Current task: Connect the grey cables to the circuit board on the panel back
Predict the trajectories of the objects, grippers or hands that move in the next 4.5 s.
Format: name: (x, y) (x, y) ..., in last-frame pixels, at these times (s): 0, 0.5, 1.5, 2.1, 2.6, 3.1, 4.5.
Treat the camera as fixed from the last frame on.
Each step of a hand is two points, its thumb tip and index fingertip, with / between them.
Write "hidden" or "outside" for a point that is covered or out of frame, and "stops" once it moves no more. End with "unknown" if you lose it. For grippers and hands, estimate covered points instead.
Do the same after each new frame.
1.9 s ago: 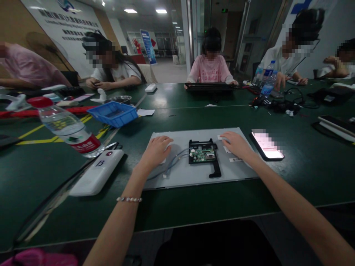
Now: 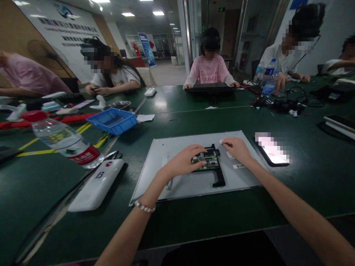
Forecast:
small white tape piece: (221, 141) (214, 138) (203, 148) stops
small white tape piece: (230, 155) (230, 155) (230, 155) (230, 155) (231, 154) (228, 154) (221, 160)
left hand: (206, 163)/(209, 153) (206, 171)/(212, 157) (207, 173)/(213, 158) (207, 173)/(212, 158) (207, 172)/(212, 157) (208, 172)/(212, 157) (218, 174)/(220, 162)
right hand: (226, 145)/(221, 145) (218, 140)/(214, 140) (207, 149)/(203, 149) (216, 142)/(211, 141) (237, 155)/(234, 151) (231, 153)/(230, 153) (222, 161)/(221, 160)

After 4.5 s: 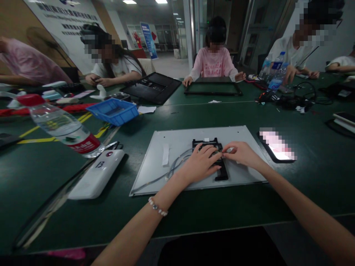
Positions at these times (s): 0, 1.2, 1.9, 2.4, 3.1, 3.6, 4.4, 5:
long white tape strip: (165, 154) (171, 154) (181, 162) (182, 163) (182, 165) (181, 164) (177, 161) hidden
left hand: (219, 167)/(222, 156) (171, 145)/(172, 145) (180, 153)/(179, 153) (180, 162)/(183, 159) (180, 157)/(181, 157) (179, 159)/(179, 156) (175, 158)/(178, 156) (187, 164)/(189, 156)
right hand: (224, 155)/(223, 154) (226, 149)/(224, 151) (225, 148)/(221, 149) (184, 181)/(180, 168) (183, 203)/(181, 177) (178, 210)/(175, 181) (192, 187)/(182, 185) (232, 150)/(226, 144)

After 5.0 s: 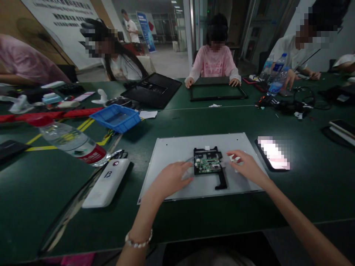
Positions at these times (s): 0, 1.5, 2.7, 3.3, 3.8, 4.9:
small white tape piece: (207, 148) (213, 143) (222, 142) (224, 142) (224, 141) (203, 145)
small white tape piece: (225, 159) hidden hidden (236, 155) stops
left hand: (191, 176)/(192, 167) (181, 172)/(183, 159) (196, 194)/(194, 158) (194, 147)/(192, 131) (199, 147)/(199, 138) (207, 166)/(202, 144)
right hand: (232, 162)/(227, 156) (216, 144)/(212, 143) (226, 146)/(222, 140) (230, 145)/(224, 143) (227, 147)/(222, 141) (207, 147)/(202, 147)

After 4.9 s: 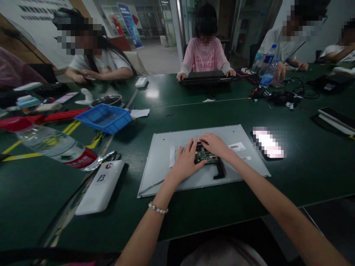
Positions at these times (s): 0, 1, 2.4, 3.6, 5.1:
long white tape strip: (172, 156) (172, 156) (172, 156) (183, 162) (181, 161)
small white tape piece: (234, 147) (229, 147) (224, 151) hidden (227, 157)
left hand: (205, 161)/(198, 139) (213, 163)/(210, 143) (212, 157)/(212, 146) (179, 154)/(180, 155) (189, 172)/(189, 165)
right hand: (203, 142)/(198, 142) (235, 152)/(231, 149) (224, 149)/(223, 151) (208, 156)/(201, 153) (229, 156)/(224, 151)

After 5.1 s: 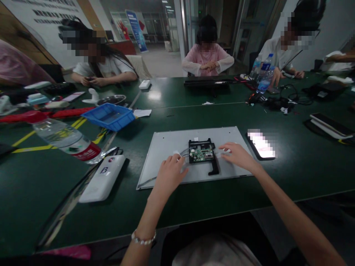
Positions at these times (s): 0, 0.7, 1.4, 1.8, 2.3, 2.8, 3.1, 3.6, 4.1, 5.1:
long white tape strip: (178, 157) (171, 148) (169, 145) stops
small white tape piece: (196, 139) (196, 139) (195, 139) (215, 134) (217, 134) (215, 134) (215, 134) (202, 135) (193, 138) (194, 139)
small white tape piece: (218, 152) (225, 145) (223, 141) (223, 141) (223, 141) (223, 141) (223, 141) (223, 141) (223, 141) (219, 144)
left hand: (185, 168)/(185, 162) (171, 159)/(172, 160) (175, 160)/(176, 155) (176, 158)/(176, 146) (198, 132)/(193, 120) (196, 161)/(191, 137) stops
right hand: (223, 155)/(219, 150) (229, 144)/(227, 141) (197, 141)/(195, 142) (221, 137)/(215, 137) (225, 137)/(219, 133) (221, 138)/(218, 133) (217, 138)/(214, 134) (205, 135)/(202, 137) (198, 141)/(194, 142) (228, 150)/(224, 148)

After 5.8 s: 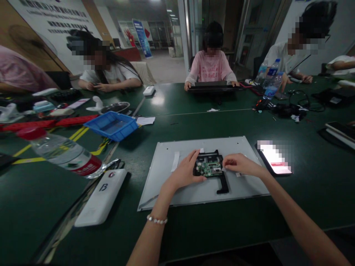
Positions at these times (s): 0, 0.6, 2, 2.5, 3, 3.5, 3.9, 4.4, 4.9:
long white tape strip: (176, 160) (176, 160) (179, 156) (178, 158) (183, 172) (183, 172) (186, 176) (184, 174) (175, 166)
small white tape piece: (224, 167) (224, 166) (228, 160) (229, 160) (228, 163) (231, 161) (232, 161) (233, 162) (234, 159)
left hand: (205, 179)/(201, 150) (204, 179)/(201, 150) (178, 157)/(182, 149) (171, 152)/(171, 149) (182, 163)/(183, 161) (182, 172)/(182, 167) (188, 179)/(185, 167) (187, 179)/(183, 164) (174, 178)/(180, 167)
right hand: (228, 167)/(224, 168) (227, 164)/(220, 158) (233, 159)/(229, 158) (232, 159)/(227, 158) (230, 162)/(224, 161) (234, 159)/(228, 157) (235, 158)/(229, 157) (232, 164)/(227, 158) (235, 161)/(230, 158)

